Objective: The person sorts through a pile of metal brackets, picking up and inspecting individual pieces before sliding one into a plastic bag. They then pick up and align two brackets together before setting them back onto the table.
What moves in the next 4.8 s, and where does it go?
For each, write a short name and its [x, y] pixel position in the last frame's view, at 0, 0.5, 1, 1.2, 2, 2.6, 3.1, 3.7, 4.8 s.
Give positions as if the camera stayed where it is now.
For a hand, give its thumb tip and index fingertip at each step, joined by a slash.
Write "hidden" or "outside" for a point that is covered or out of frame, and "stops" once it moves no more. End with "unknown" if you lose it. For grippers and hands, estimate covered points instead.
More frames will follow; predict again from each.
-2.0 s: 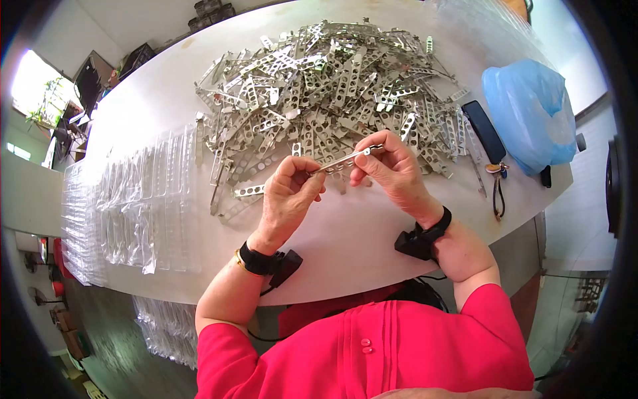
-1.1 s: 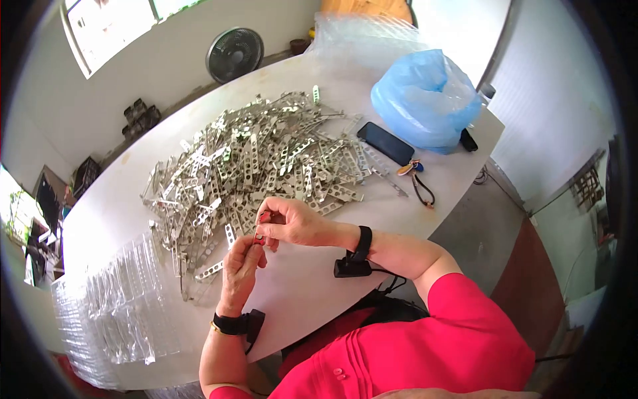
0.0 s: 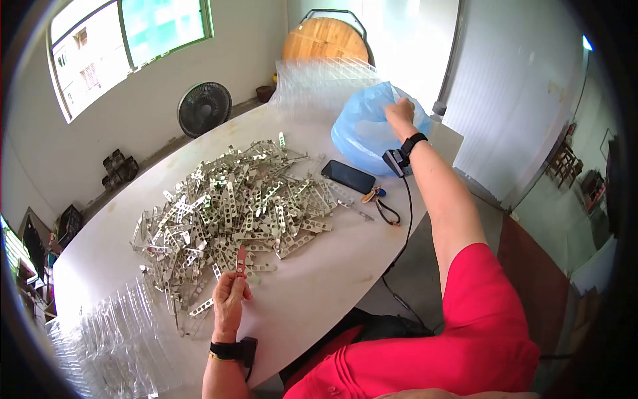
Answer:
perforated metal bracket: [241, 267] [245, 267] [245, 267] [245, 267] [244, 266] [239, 266] [225, 267] [239, 269] [237, 269]
small clear plastic bag: hidden hidden hidden hidden [405, 105] [320, 92] [215, 213] [218, 242] [230, 219]
left hand: [240, 278]/[245, 279] [244, 279]/[247, 280] [244, 279]/[248, 280] [244, 279]/[248, 280] [244, 278]/[247, 279] [240, 278]/[244, 279] [227, 277]/[234, 271] [238, 279]/[243, 276] [236, 279]/[244, 275]
right hand: [390, 104]/[397, 102] [387, 125]/[389, 127] [394, 120]/[396, 120] [400, 118]/[403, 118] [409, 107]/[410, 110] [328, 111]/[324, 115] [242, 232]/[239, 233] [238, 232]/[236, 232] [242, 241]/[240, 244]

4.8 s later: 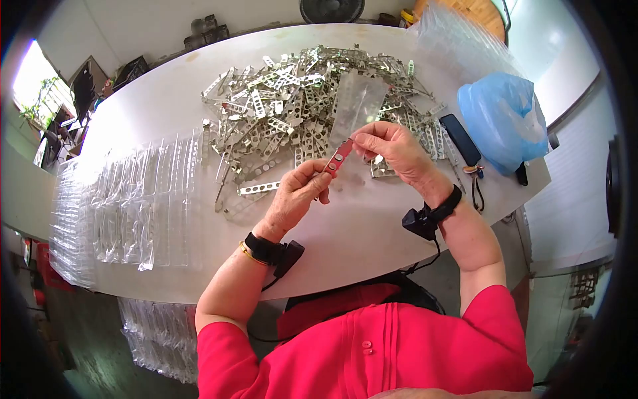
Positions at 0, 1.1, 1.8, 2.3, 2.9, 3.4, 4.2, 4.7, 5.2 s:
small clear plastic bag: [358, 108] [372, 109] [383, 113] [385, 106] [374, 116] [370, 122] [365, 129] [352, 151] [359, 148]
left hand: [329, 175]/[337, 175] [329, 176]/[337, 180] [326, 175]/[335, 175] [336, 183]/[342, 189] [336, 182]/[341, 162] [335, 180]/[335, 154] [332, 180]/[331, 149] [333, 180]/[330, 155] [334, 182]/[336, 178]
right hand: [359, 137]/[353, 140] [376, 119]/[372, 123] [375, 122]/[371, 128] [380, 120]/[376, 125] [372, 130]/[362, 131] [370, 132]/[360, 131] [372, 135]/[359, 129] [351, 163]/[339, 156] [342, 172]/[336, 166]

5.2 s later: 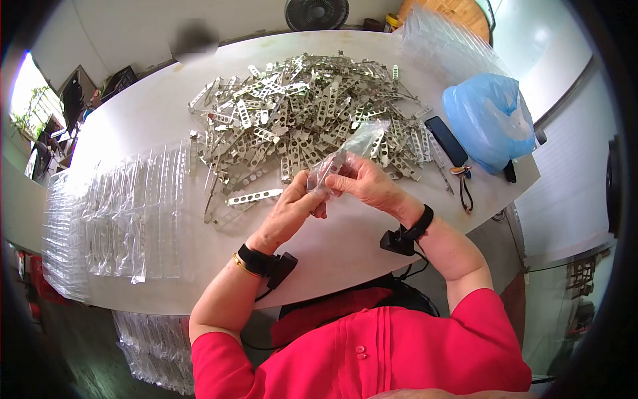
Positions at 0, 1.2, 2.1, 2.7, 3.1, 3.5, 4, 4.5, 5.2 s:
small clear plastic bag: [344, 155] [327, 152] [331, 154] [338, 163] [334, 160] [334, 159] [331, 159] [331, 161] [334, 165]
left hand: [320, 189]/[322, 186] [317, 179]/[316, 175] [315, 182]/[317, 184] [319, 186]/[321, 192] [322, 188]/[324, 193] [320, 187]/[325, 190] [316, 183]/[322, 188] [321, 186]/[321, 162] [321, 187]/[327, 177]
right hand: [328, 179]/[322, 174] [331, 185]/[323, 175] [329, 181]/[329, 183] [334, 196]/[332, 189] [337, 182]/[327, 173] [338, 182]/[325, 164] [335, 182]/[326, 153] stops

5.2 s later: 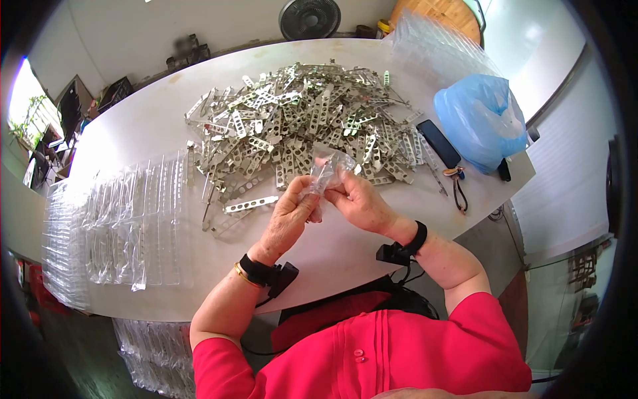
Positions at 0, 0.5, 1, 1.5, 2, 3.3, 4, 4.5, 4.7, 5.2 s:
perforated metal bracket: [321, 180] [325, 179] [332, 177] [334, 185] [334, 180] [334, 182] [337, 178] [335, 178] [335, 179] [347, 174]
small clear plastic bag: [327, 171] [328, 173] [334, 174] [336, 181] [334, 177] [333, 181] [335, 177] [332, 177] [332, 179] [341, 175]
left hand: [315, 192]/[321, 183] [316, 193]/[321, 190] [302, 185]/[315, 176] [313, 198]/[319, 181] [317, 192]/[313, 177] [303, 186]/[300, 184] [313, 196]/[311, 184] [321, 201]/[316, 191] [321, 207]/[318, 194] [298, 197]/[299, 195]
right hand: [325, 191]/[321, 160] [338, 180]/[333, 169] [348, 164]/[345, 163] [353, 167]/[349, 167] [343, 171]/[343, 170] [349, 174]/[347, 173] [357, 165]/[353, 166] [352, 168]/[349, 166] [350, 169]/[347, 167] [368, 158]/[364, 157]

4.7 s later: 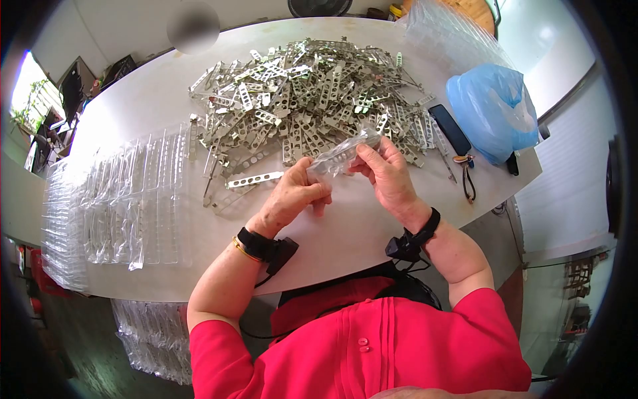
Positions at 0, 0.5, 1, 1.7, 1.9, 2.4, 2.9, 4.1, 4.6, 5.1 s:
perforated metal bracket: [345, 156] [358, 151] [350, 163] [345, 158] [347, 164] [355, 153] [359, 153] [369, 151] [380, 153] [380, 164]
small clear plastic bag: [342, 156] [352, 152] [351, 158] [346, 153] [348, 160] [354, 149] [352, 152] [357, 153] [365, 155] [374, 162]
left hand: [329, 185]/[326, 171] [306, 173]/[307, 171] [333, 176]/[340, 176] [330, 175]/[333, 181] [335, 181]/[335, 180] [321, 162]/[316, 161] [310, 159]/[306, 156] [307, 158]/[308, 163] [307, 153]/[309, 155] [354, 193]/[354, 153]
right hand: [362, 146]/[358, 144] [381, 137]/[377, 135] [360, 156]/[361, 155] [359, 158]/[353, 146] [358, 157]/[356, 151] [376, 140]/[375, 136] [383, 141]/[382, 137] [392, 142]/[391, 137] [402, 140]/[401, 137] [398, 149]/[397, 148]

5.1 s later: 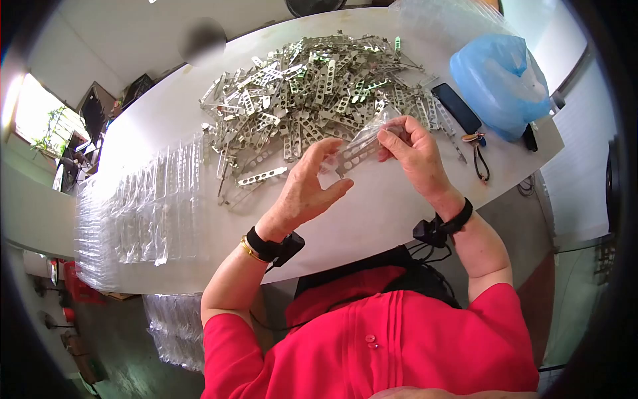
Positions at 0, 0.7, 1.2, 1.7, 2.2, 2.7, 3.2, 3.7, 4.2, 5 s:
perforated metal bracket: [367, 150] [368, 167] [356, 173] [261, 164] [142, 156] [156, 159] hidden hidden hidden hidden
small clear plastic bag: [361, 149] [369, 162] [355, 172] [266, 160] [143, 158] [157, 161] hidden hidden hidden hidden
left hand: [346, 181]/[340, 142] [350, 191]/[348, 179] [346, 195]/[341, 187] [253, 182]/[251, 178] [138, 174]/[141, 171] [153, 171]/[152, 171] [162, 172]/[158, 168] [173, 113]/[174, 110] [365, 321]/[340, 350] outside
right hand: [383, 132]/[384, 132] [379, 164]/[377, 154] [364, 175]/[364, 164] [350, 172]/[344, 155] [376, 194]/[373, 191] [376, 191]/[371, 189] [374, 184]/[371, 185] stops

